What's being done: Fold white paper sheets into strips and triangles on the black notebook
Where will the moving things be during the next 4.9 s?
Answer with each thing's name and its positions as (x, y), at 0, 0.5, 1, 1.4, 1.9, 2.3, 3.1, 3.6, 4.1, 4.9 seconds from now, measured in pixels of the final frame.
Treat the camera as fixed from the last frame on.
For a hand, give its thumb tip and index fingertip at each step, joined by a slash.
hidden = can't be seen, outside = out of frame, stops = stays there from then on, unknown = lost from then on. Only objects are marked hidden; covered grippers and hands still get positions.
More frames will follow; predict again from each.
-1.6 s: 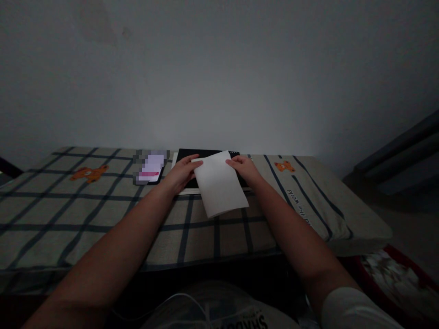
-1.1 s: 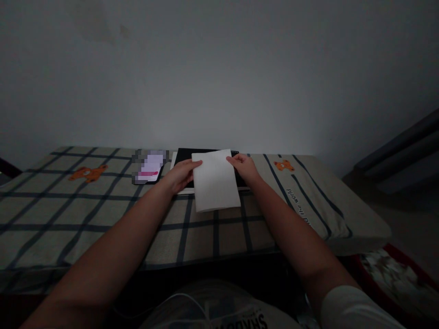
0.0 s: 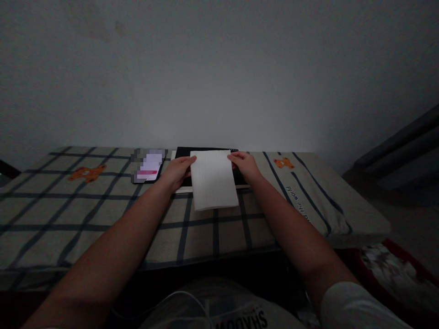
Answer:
white lined paper sheet: (213, 179) (214, 179) (215, 179) (216, 177) (217, 177) (218, 174) (219, 173) (216, 170) (212, 165) (214, 166)

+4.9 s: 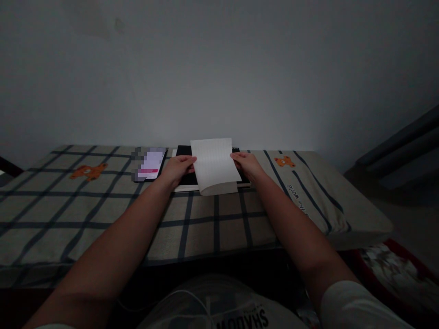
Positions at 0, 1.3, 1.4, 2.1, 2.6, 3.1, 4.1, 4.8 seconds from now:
white lined paper sheet: (215, 164) (213, 161) (214, 161) (211, 157) (214, 156) (211, 152) (213, 150) (214, 145)

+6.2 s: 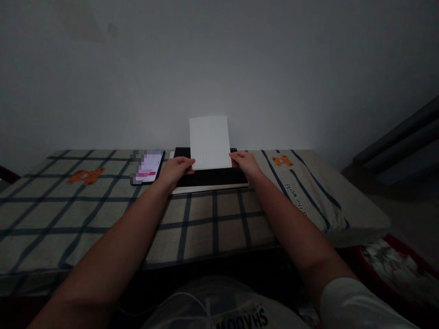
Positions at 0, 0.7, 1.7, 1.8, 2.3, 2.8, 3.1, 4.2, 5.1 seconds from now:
white lined paper sheet: (210, 143) (210, 141) (212, 139) (211, 139) (211, 142) (215, 166) (213, 182) (211, 180) (207, 188)
left hand: (195, 161)/(192, 164) (194, 161)/(194, 162) (196, 164)/(196, 165) (196, 164)/(195, 165) (188, 155)/(189, 159) (192, 159)/(195, 160) (196, 165)/(199, 166) (198, 162)/(199, 162) (204, 168)/(203, 169)
right hand: (230, 154)/(229, 157) (228, 156)/(229, 157) (230, 154)/(230, 155) (230, 154)/(230, 155) (223, 161)/(225, 163) (222, 157)/(221, 161) (206, 164)/(206, 163) (215, 161)/(215, 163) (208, 167)/(208, 167)

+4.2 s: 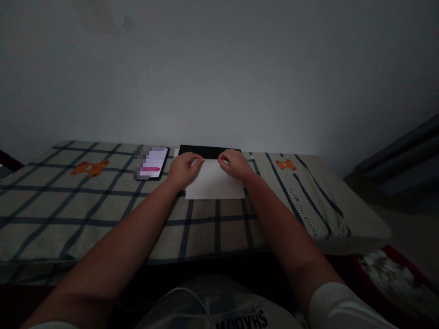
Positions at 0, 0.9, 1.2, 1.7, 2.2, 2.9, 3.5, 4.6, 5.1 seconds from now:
white lined paper sheet: (214, 179) (210, 187) (208, 184) (208, 184) (209, 188) (208, 187) (210, 188) stops
left hand: (203, 161)/(203, 161) (208, 167)/(207, 168) (205, 165)/(205, 166) (204, 165)/(205, 166) (207, 168)/(207, 169) stops
right hand: (220, 160)/(219, 163) (212, 166)/(212, 166) (222, 161)/(221, 163) (227, 159)/(227, 161) (212, 166)/(211, 166) (222, 164)/(221, 164) (223, 162)/(221, 159) (212, 170)/(213, 170) (220, 165)/(219, 162)

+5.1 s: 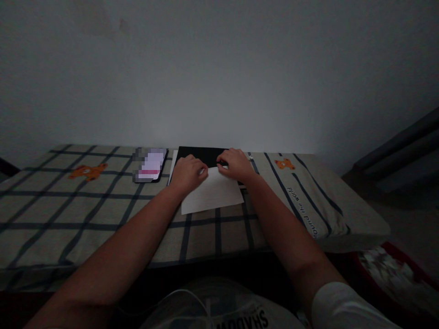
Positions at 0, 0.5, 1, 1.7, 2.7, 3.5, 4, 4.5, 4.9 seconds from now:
white lined paper sheet: (211, 188) (214, 187) (218, 185) (220, 183) (222, 179) (217, 175) (208, 170) (205, 171) (202, 173)
left hand: (206, 170)/(206, 170) (202, 168)/(201, 169) (204, 169)/(204, 170) (198, 166)/(198, 167) (203, 172)/(202, 170) (197, 160)/(200, 156) (204, 166)/(200, 156) (203, 174)/(200, 163) (199, 175)/(208, 161)
right hand: (219, 165)/(218, 163) (216, 167)/(216, 168) (215, 168)/(214, 167) (217, 164)/(217, 165) (208, 175)/(211, 167) (214, 163)/(213, 166) (225, 152)/(222, 150) (228, 164)/(231, 169) (231, 170)/(235, 173)

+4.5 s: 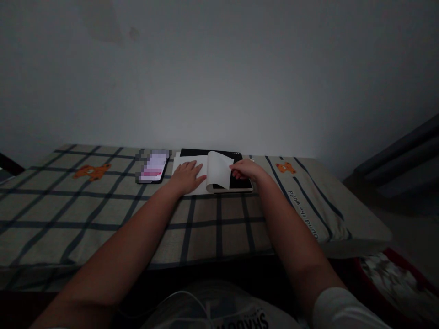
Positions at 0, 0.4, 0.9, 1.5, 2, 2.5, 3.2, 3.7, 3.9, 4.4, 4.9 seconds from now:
white lined paper sheet: (207, 174) (204, 175) (206, 176) (208, 182) (210, 184) (209, 185) (209, 186) (209, 188) (209, 188) (209, 186) (210, 183)
right hand: (230, 167)/(232, 172) (233, 173)/(237, 176) (221, 170)/(216, 163) (216, 178)/(214, 164) (213, 173)/(211, 161) (213, 175)/(211, 165) (212, 176)/(212, 167) unknown

